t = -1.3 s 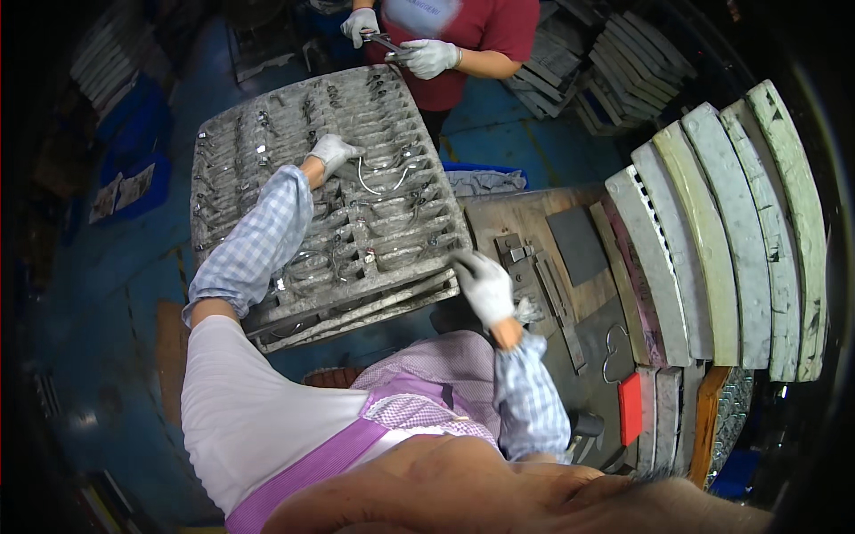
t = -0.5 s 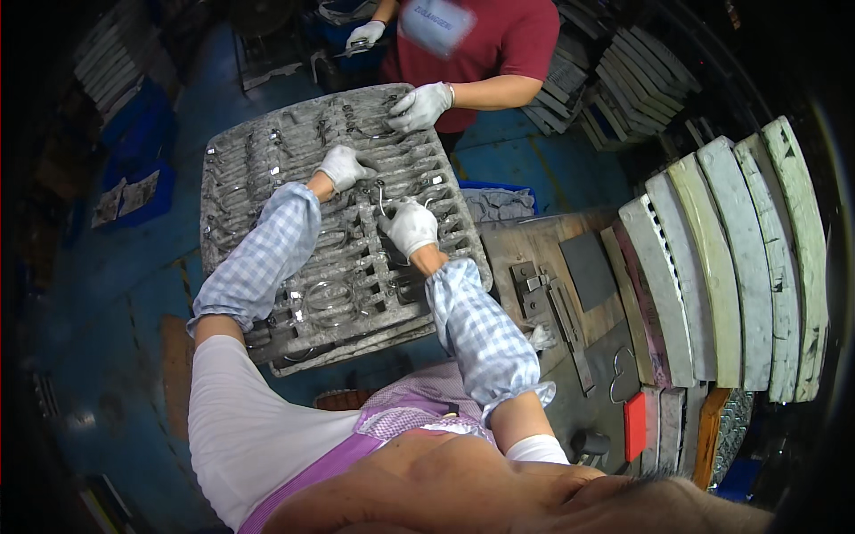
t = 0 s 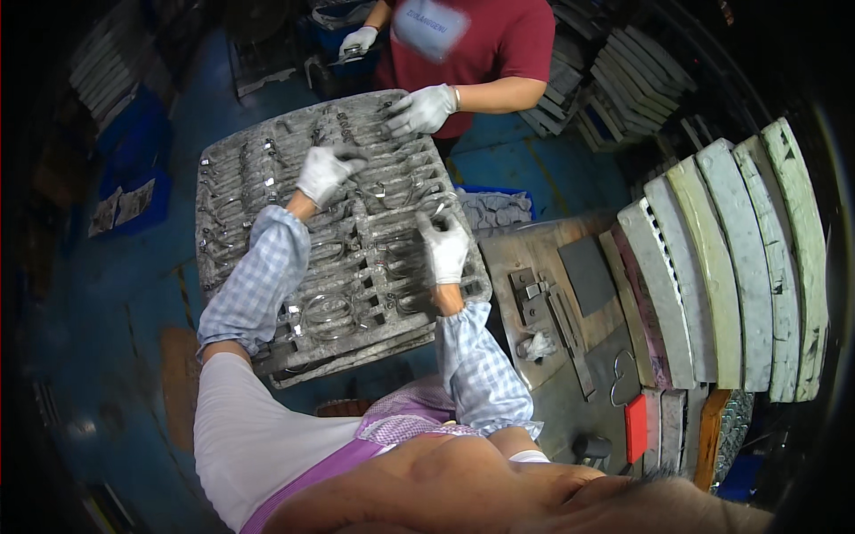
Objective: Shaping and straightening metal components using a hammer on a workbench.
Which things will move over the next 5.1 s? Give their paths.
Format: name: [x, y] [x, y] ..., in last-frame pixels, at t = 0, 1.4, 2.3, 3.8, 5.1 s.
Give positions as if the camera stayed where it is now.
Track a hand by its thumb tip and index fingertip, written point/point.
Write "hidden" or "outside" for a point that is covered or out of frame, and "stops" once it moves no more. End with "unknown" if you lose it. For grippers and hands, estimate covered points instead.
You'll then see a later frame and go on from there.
left hand: [364, 161]/[367, 156] [377, 177]/[376, 170] [416, 123]/[401, 112] [364, 94]/[359, 98] [612, 363]/[618, 344]
right hand: [417, 213]/[428, 213] [465, 364]/[465, 359] [471, 377]/[470, 373] [462, 383]/[462, 382] [581, 425]/[582, 421]

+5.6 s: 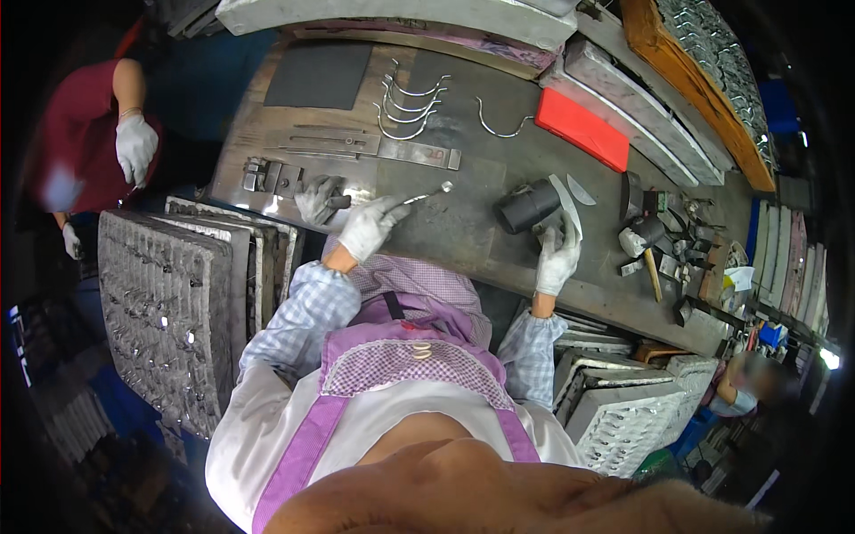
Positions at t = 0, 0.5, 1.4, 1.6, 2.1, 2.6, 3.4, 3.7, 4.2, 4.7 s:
black rubber mallet with wooden handle: [533, 214] [496, 231] [501, 226] [500, 215] [511, 206] [506, 206] [498, 206] [496, 209] [502, 208] [512, 210]
bunch of curved chrome handles: [406, 108] [406, 108] [406, 108] [406, 108] [406, 108] [406, 108] [410, 95] stops
curved chrome handle: [419, 198] [415, 185] [405, 185] [397, 186] [381, 179] [427, 105] hidden hidden hidden hidden
left hand: [404, 210]/[405, 201] [399, 191]/[410, 185] [410, 192]/[409, 180] [404, 192]/[401, 180] [387, 187]/[383, 179] [417, 114]/[415, 113] [410, 112]/[407, 106] [400, 101]/[404, 99] [411, 116]/[411, 110] [422, 120]/[423, 118]
right hand: [548, 226]/[565, 214] [478, 254]/[483, 254] [485, 246]/[493, 244] [488, 242]/[496, 237] [507, 228]/[524, 214] [513, 227]/[532, 213] [501, 229]/[518, 215] [504, 225]/[521, 216] [503, 231]/[519, 216] [509, 231]/[527, 219]

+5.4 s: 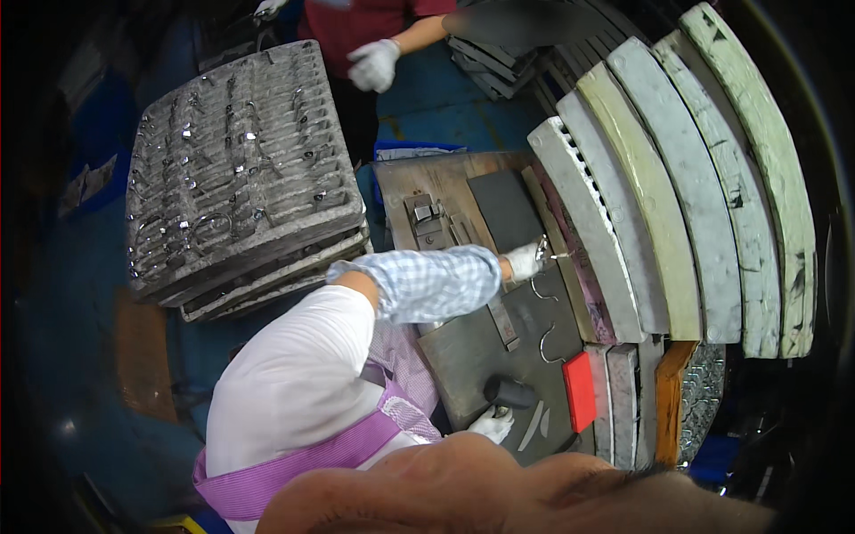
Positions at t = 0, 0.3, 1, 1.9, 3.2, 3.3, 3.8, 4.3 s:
bunch of curved chrome handles: [546, 254] [473, 150] [287, 80] [279, 86] hidden hidden hidden hidden
curved chrome handle: [542, 348] [542, 348] [542, 348] [539, 347] [450, 337] [446, 342] [477, 329] [475, 330]
left hand: [538, 261]/[538, 258] [459, 160]/[455, 155] [279, 84]/[279, 84] [263, 69]/[256, 72] [439, 332]/[449, 330] [439, 337]/[446, 335] [473, 323]/[480, 325] [468, 323]/[475, 329]

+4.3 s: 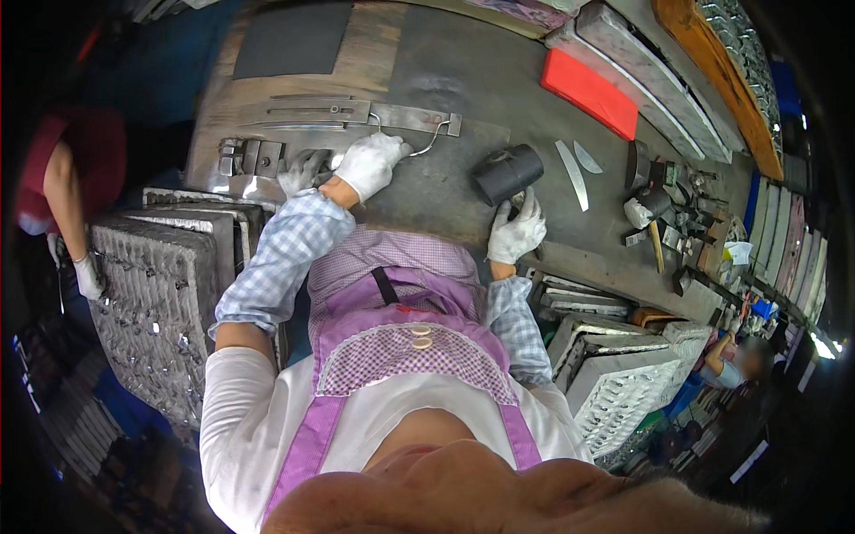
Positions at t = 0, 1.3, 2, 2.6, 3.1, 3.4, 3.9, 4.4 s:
black rubber mallet with wooden handle: [509, 180] [508, 205] [493, 201] [496, 173] [491, 182] [471, 190] [488, 193] [490, 192]
curved chrome handle: [407, 152] [419, 156] [410, 151] [430, 143] [416, 151] [413, 145] [408, 136] [405, 138]
left hand: [392, 157]/[406, 151] [392, 161]/[403, 150] [392, 156]/[398, 153] [429, 147]/[429, 141] [422, 150]/[423, 141] [407, 150]/[415, 144] [389, 143]/[405, 135] [399, 149]/[406, 139]
right hand: [506, 203]/[530, 188] [481, 214]/[490, 193] [479, 217]/[489, 220] [493, 178]/[501, 184] [489, 187]/[491, 193] [474, 199]/[486, 213] [470, 211]/[476, 213] [474, 212]/[485, 215]

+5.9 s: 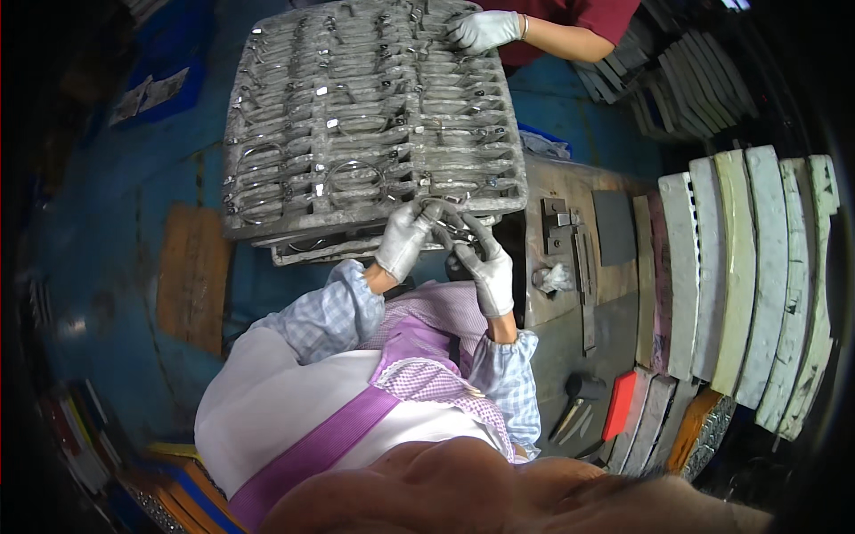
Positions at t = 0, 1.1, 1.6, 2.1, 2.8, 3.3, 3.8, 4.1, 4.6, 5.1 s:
bunch of curved chrome handles: [358, 178] [384, 178] [387, 174] [383, 153] [342, 125] [591, 263] [604, 289] [613, 309] stops
left hand: [437, 211]/[453, 211] [387, 200]/[398, 149] [391, 189]/[405, 149] [386, 172]/[393, 156] [356, 126]/[359, 117] [596, 293]/[604, 294] [616, 319]/[625, 308] [595, 344]/[613, 329] [391, 121]/[392, 94] [391, 123]/[392, 100]
right hand: [457, 245]/[463, 218] [432, 188]/[438, 171] [411, 192]/[411, 168] [510, 272]/[509, 259] [525, 322]/[525, 313] [555, 366]/[559, 359] [549, 362]/[555, 358] [553, 364]/[555, 359] [558, 349]/[558, 342] [537, 328]/[538, 321]

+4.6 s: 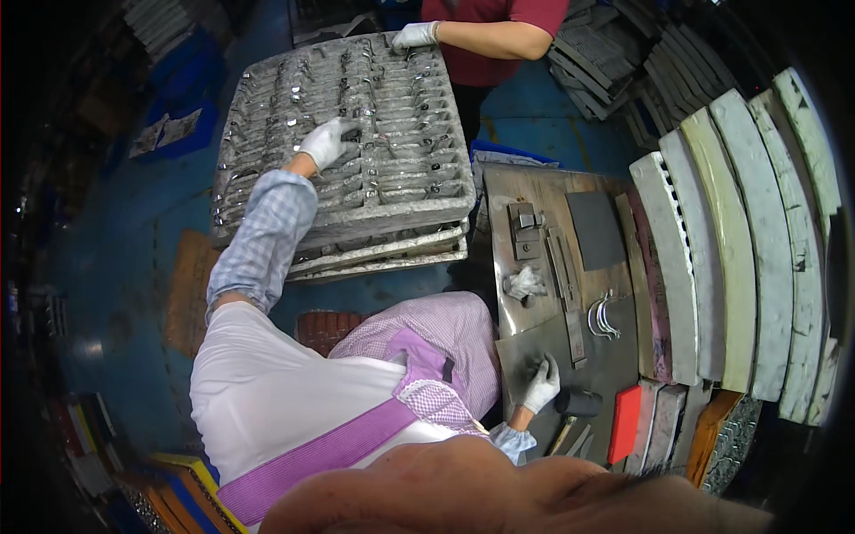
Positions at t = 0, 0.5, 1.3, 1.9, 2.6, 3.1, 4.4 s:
bunch of curved chrome handles: hidden [344, 132] [350, 103] [346, 114] [392, 99] [621, 356] [610, 376]
left hand: [352, 144]/[353, 120] [354, 146]/[355, 126] [359, 116]/[354, 104] [362, 118]/[349, 112] [398, 92]/[397, 84] [631, 352]/[632, 347] [551, 386]/[557, 381]
right hand: [544, 363]/[544, 356] [519, 340]/[519, 333] [387, 134]/[393, 123] [392, 128]/[398, 119] [521, 352]/[523, 347] [604, 355]/[606, 353] [575, 396]/[569, 379]

